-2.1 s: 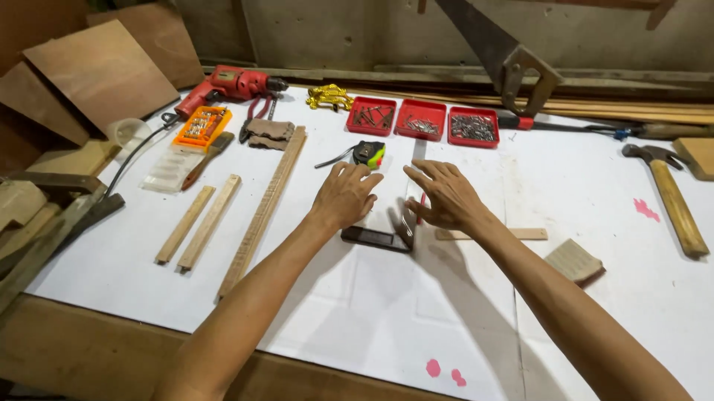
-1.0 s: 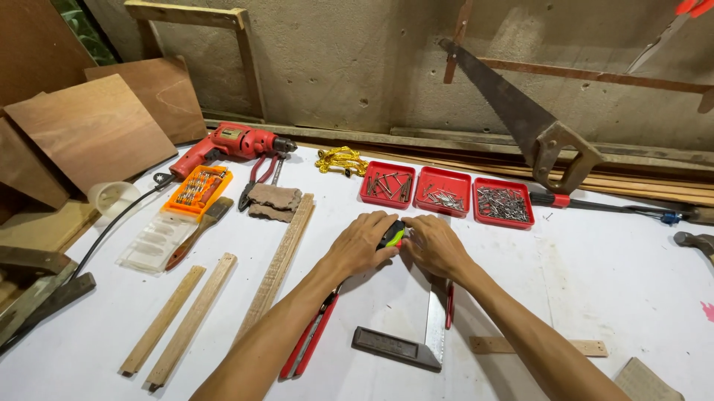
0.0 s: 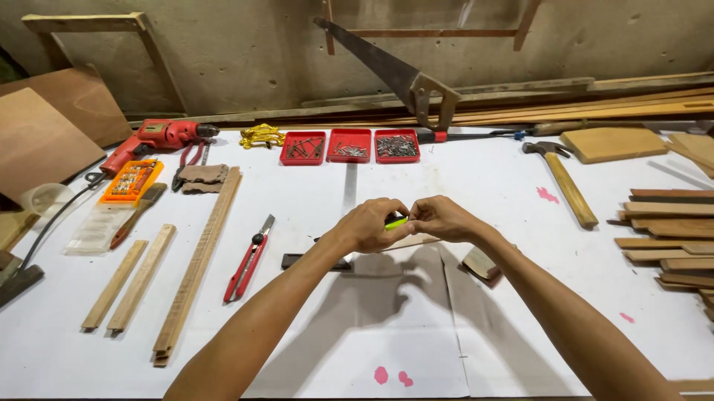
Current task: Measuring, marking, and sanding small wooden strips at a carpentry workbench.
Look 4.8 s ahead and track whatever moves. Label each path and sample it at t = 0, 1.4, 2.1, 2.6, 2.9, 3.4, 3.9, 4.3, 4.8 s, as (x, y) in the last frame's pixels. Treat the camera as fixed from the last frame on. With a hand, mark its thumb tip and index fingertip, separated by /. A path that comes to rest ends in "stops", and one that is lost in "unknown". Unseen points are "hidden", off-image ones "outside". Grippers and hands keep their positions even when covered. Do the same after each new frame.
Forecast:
black and green tape measure: (395, 222) (412, 242) (368, 239) (375, 243) (370, 239) (362, 241) (362, 241) (362, 241) (351, 234)
red pencil: (359, 217) (359, 217) (359, 217) (359, 217) (359, 217) (359, 217) (365, 219) (396, 225) (439, 232)
left hand: (412, 230)/(404, 220) (421, 237)/(411, 241) (382, 235)/(368, 241) (388, 217)/(369, 235) (385, 208)/(371, 231) (348, 208)/(348, 211) (355, 209)/(354, 212) (387, 215)/(382, 216) (402, 235)/(414, 242)
right hand: (408, 229)/(412, 228) (437, 245)/(438, 239) (437, 246)/(440, 242) (437, 249)/(441, 243) (436, 242)/(437, 234) (372, 213)/(363, 207) (374, 213)/(374, 211) (419, 220)/(414, 221) (426, 234)/(430, 236)

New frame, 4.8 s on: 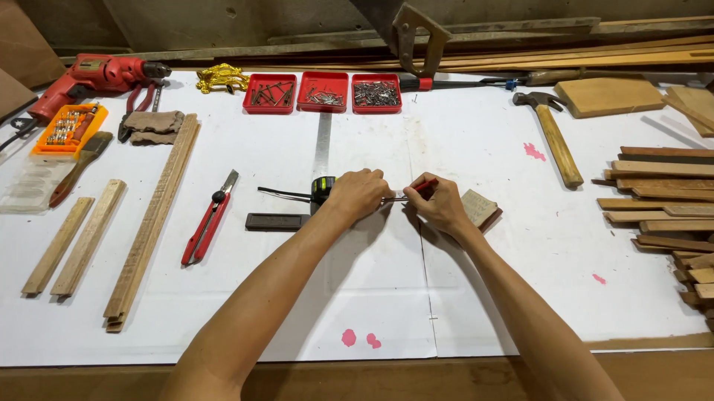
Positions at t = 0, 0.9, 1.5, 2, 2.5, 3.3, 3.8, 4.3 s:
black and green tape measure: (325, 189) (327, 192) (323, 192) (341, 193) (341, 193) (330, 191) (339, 197) (314, 205)
red pencil: (419, 189) (419, 194) (421, 193) (388, 207) (394, 216) stops
left hand: (380, 192)/(393, 199) (392, 197)/(381, 197) (383, 202)/(379, 202) (344, 206)/(341, 184) (337, 209)/(338, 192) (333, 203)/(327, 201) (343, 188)/(324, 203) (324, 200)/(306, 208)
right hand: (406, 191)/(410, 193) (405, 199)/(408, 199) (405, 195)/(409, 196) (396, 215)/(402, 202) (410, 198)/(419, 197) (415, 188)/(431, 193) (391, 200)/(400, 208) (317, 233)/(323, 219)

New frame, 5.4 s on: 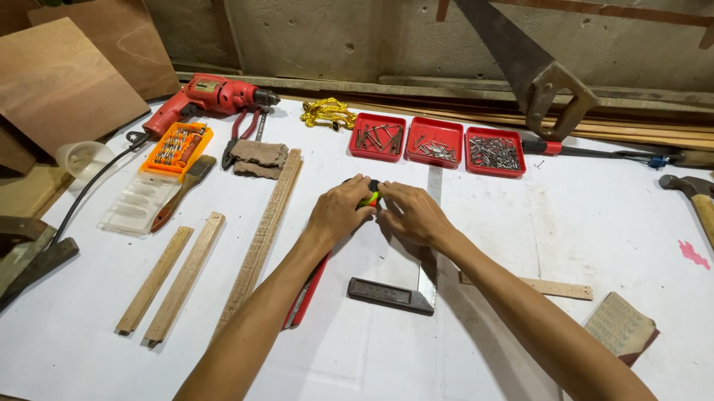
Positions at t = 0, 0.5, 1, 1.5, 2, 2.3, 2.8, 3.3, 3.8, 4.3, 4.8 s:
red pencil: (519, 308) (519, 308) (519, 308) (519, 308) (519, 308) (519, 308) (517, 305) (516, 301) (560, 270) (558, 274) (557, 279)
steel try square with black handle: (425, 281) (425, 281) (425, 281) (417, 273) (432, 282) (458, 289) (492, 292) (489, 279) (500, 256) (501, 249) (508, 253)
left hand: (374, 212)/(368, 198) (365, 234)/(366, 198) (375, 264)/(375, 240) (388, 321)/(387, 297) (397, 356)/(394, 331) (446, 339)/(436, 321) (503, 311)/(494, 325) (511, 305)/(496, 308) (521, 275)/(503, 274) (521, 268)/(500, 269) (524, 273)/(505, 275)
right hand: (384, 214)/(379, 186) (379, 234)/(381, 191) (402, 301)/(398, 261) (407, 325)/(410, 306) (424, 352)/(427, 332) (450, 378)/(451, 358) (506, 399)/(507, 362) (540, 320)/(549, 324) (548, 273)/(548, 274) (549, 277)/(546, 277) (548, 279)/(550, 286)

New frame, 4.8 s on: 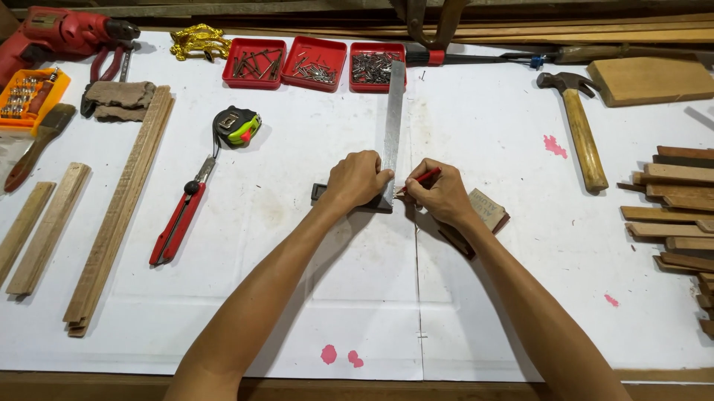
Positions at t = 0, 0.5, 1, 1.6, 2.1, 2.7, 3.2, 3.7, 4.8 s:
left hand: (391, 176)/(375, 182) (391, 173)/(376, 180) (389, 180)/(373, 179) (392, 226)/(391, 203) (393, 226)/(393, 201) (393, 226)/(392, 202) (393, 227)/(391, 204) (393, 226)/(392, 203) (391, 224)/(386, 204)
right hand: (408, 179)/(411, 185) (408, 182)/(411, 187) (410, 180)/(415, 186) (410, 181)/(415, 187) (408, 183)/(413, 189) (406, 185)/(410, 191) (407, 178)/(412, 185) (407, 181)/(411, 186) (401, 187)/(409, 169)

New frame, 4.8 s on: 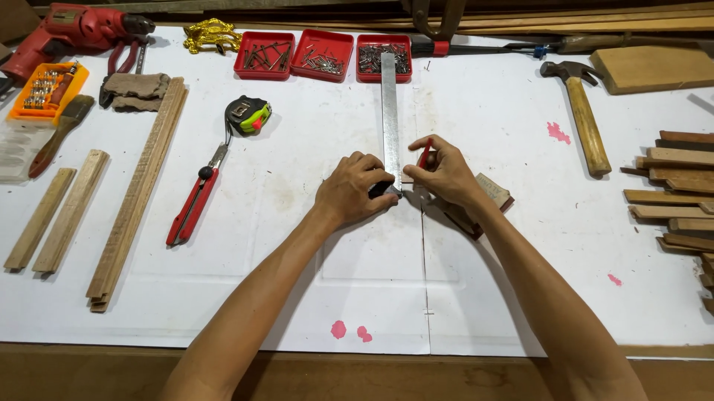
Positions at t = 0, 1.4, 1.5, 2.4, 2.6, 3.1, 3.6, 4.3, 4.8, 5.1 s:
red pencil: (425, 156) (422, 205) stops
steel try square with black handle: (392, 156) (366, 160) (364, 152) (356, 114) (355, 112) (356, 106) stops
thin flat wooden strip: (407, 178) (407, 178) (407, 178) (407, 178) (407, 178) (389, 168) (405, 153) (231, 160) (65, 239) outside
left hand: (395, 204)/(390, 185) (337, 191)/(336, 172) (331, 169)/(332, 159) (321, 111)/(327, 94) (319, 111)/(321, 101) (364, 176)/(357, 167) (369, 160)/(371, 154) (209, 186)/(185, 190) (45, 277)/(33, 257) outside
right hand: (405, 169)/(413, 152) (380, 165)/(361, 133) (374, 157)/(362, 134) (359, 106)/(360, 91) (365, 112)/(362, 90) (413, 169)/(416, 163) (441, 159)/(441, 154) (260, 164)/(247, 148) (94, 223)/(75, 210) (29, 204)/(25, 197)

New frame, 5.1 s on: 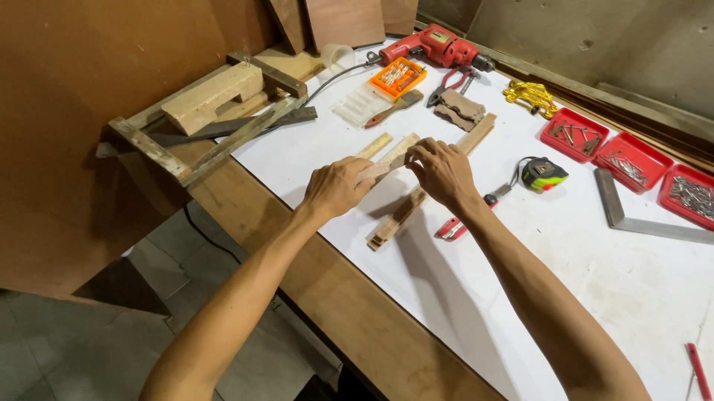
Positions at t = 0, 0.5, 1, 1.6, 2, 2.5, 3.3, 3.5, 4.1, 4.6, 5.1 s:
red pencil: (698, 371) (698, 371) (698, 371) (698, 371) (698, 371) (698, 371) (698, 371) (698, 371) (698, 371) (701, 369) (675, 351)
thin flat wooden strip: (385, 166) (366, 149) (365, 153) (367, 156) (362, 158) (383, 157) (385, 162) stops
left hand: (372, 181)/(368, 164) (356, 162)/(348, 153) (356, 170)/(350, 155) (357, 174)/(347, 151) (344, 175)/(342, 159) (367, 181)/(359, 167) (365, 180)/(357, 180) (378, 187)/(367, 173) (531, 245)/(527, 231) (686, 342)/(690, 348) (676, 350)/(660, 347)
right hand: (410, 162)/(409, 157) (388, 150)/(377, 142) (385, 157)/(372, 142) (397, 142)/(388, 124) (397, 137)/(386, 127) (420, 136)/(401, 120) (405, 149)/(409, 131) (398, 159)/(409, 133) (560, 261)/(563, 245) outside (703, 370)/(713, 373)

